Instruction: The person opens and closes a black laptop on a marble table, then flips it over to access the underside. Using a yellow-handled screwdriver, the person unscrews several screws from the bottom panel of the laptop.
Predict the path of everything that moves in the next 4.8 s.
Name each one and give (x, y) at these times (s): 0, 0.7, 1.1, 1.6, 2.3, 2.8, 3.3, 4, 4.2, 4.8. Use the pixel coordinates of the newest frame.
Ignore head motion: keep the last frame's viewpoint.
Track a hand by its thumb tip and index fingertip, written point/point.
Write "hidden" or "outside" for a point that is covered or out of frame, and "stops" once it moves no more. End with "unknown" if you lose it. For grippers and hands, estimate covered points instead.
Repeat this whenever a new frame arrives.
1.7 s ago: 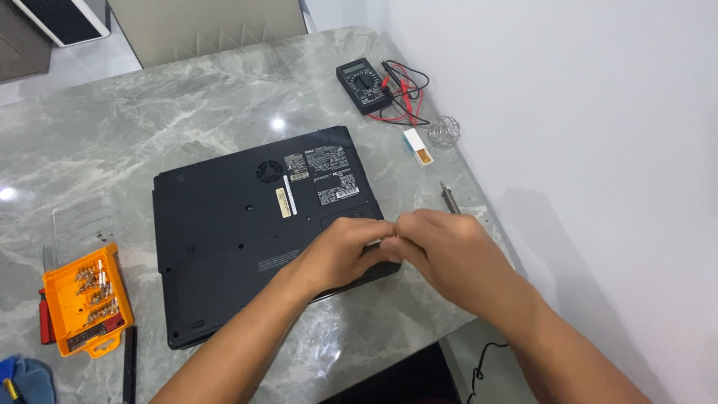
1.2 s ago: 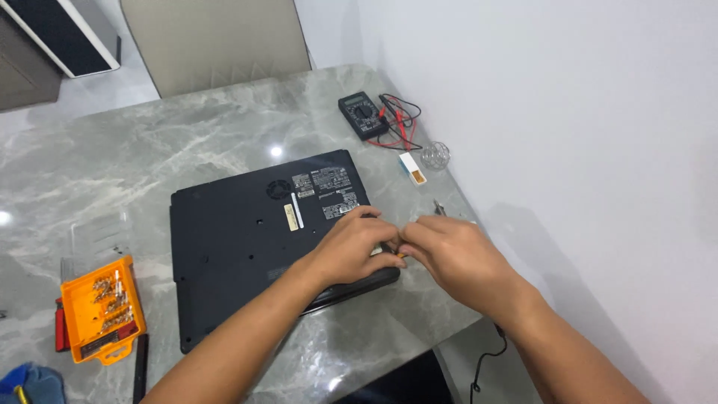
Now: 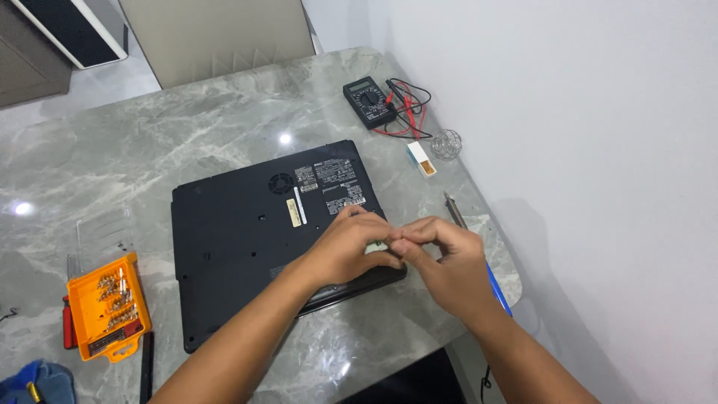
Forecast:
left hand: (399, 267)/(394, 255) (408, 269)/(398, 258) (390, 256)/(403, 245) (398, 258)/(403, 245) (403, 265)/(400, 255) (387, 268)/(391, 237) (402, 257)/(415, 243) (399, 267)/(410, 252) (408, 259)/(413, 243) (400, 252)/(406, 244)
right hand: (390, 242)/(401, 243) (390, 242)/(404, 236) (394, 246)/(398, 234) (414, 234)/(390, 228) (409, 243)/(387, 230) (408, 237)/(397, 224) (405, 241)/(395, 235) (404, 251)/(405, 252) (410, 248)/(400, 249) (412, 243)/(402, 252)

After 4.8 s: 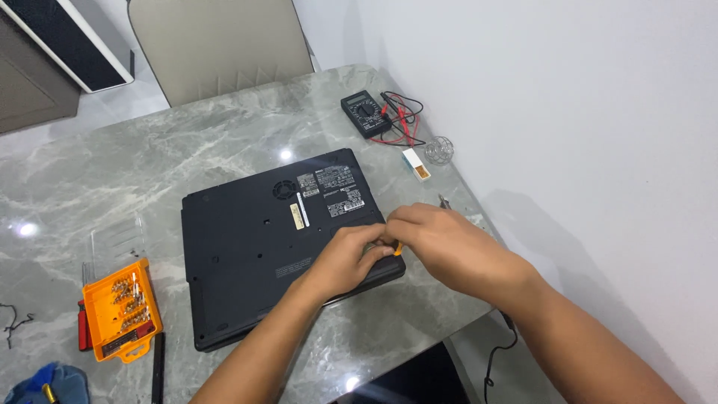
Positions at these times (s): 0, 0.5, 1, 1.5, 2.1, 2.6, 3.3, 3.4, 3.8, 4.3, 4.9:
yellow and black screwdriver: (397, 247) (386, 235) (392, 242) (394, 239) (403, 236) (423, 228) (443, 236) (426, 238) (398, 254) (404, 273) (417, 273)
left hand: (395, 249)/(401, 241) (391, 259)/(392, 239) (394, 259)/(390, 248) (393, 260)/(387, 248) (382, 256)/(389, 243) (377, 262)/(377, 246) (206, 325)/(204, 328) (171, 358)/(169, 359) (120, 361)/(118, 360) (105, 240)/(106, 242) (121, 242)/(123, 242)
right hand: (405, 238)/(396, 246) (382, 236)/(391, 234) (401, 234)/(380, 227) (389, 245)/(385, 233) (409, 234)/(394, 212) (448, 220)/(450, 204) (470, 230)/(479, 217) (454, 233)/(458, 221) (421, 243)/(424, 234) (426, 262)/(429, 254) (442, 264)/(445, 255)

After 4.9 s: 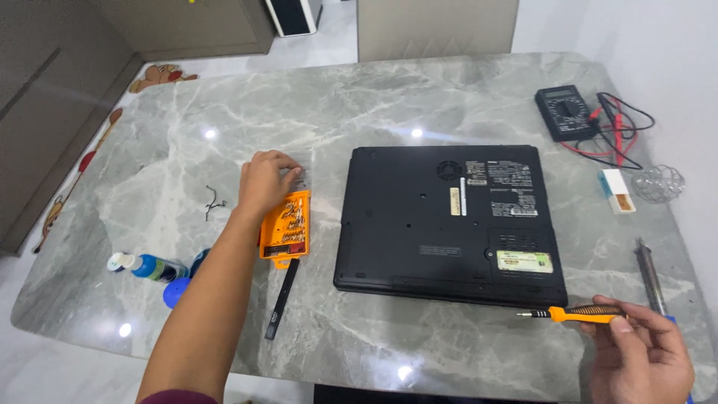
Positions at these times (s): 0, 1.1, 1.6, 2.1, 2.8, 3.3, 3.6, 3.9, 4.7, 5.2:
yellow and black screwdriver: (573, 314) (589, 211) (539, 272) (502, 258) (494, 271) (484, 275) stops
left hand: (299, 169)/(298, 170) (435, 303)/(435, 256) (425, 295)/(421, 273) (417, 298)/(404, 273) (418, 299)/(407, 273) (414, 300)/(409, 276) (413, 298)/(412, 276) (424, 298)/(421, 273) (464, 295)/(469, 281) (465, 305)/(470, 280)
right hand: (615, 321)/(625, 311) (608, 198)/(614, 177) (551, 269)/(564, 249) (513, 253)/(518, 226) (496, 270)/(497, 244) (490, 284)/(478, 253) (485, 271)/(483, 254) (504, 263)/(486, 252) (482, 276)/(487, 251) (481, 272)/(487, 248)

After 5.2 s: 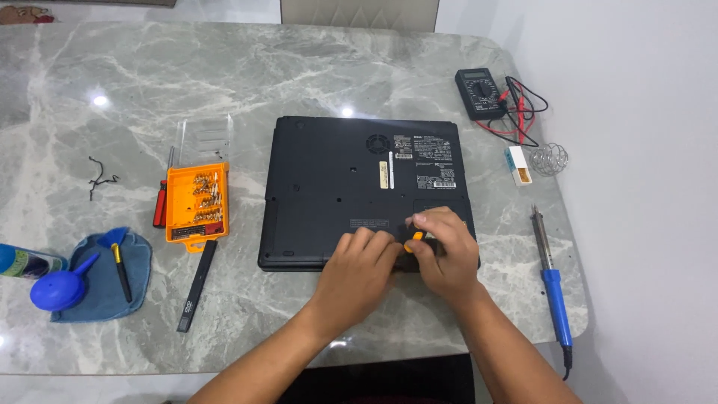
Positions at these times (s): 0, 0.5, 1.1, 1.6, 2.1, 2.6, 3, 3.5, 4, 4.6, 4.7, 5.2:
yellow and black screwdriver: (413, 241) (409, 240) (420, 232) (424, 229) (423, 226) (422, 221) (431, 216) (423, 224) stops
left hand: (393, 273)/(398, 250) (396, 266)/(398, 249) (397, 271)/(401, 248) (405, 266)/(401, 259) stops
right hand: (408, 239)/(414, 216) (411, 241)/(405, 219) (415, 228)/(429, 203) (417, 225)/(426, 204) (422, 222)/(420, 197) (419, 217)/(426, 187) (432, 212)/(438, 186) (422, 222)/(425, 197) stops

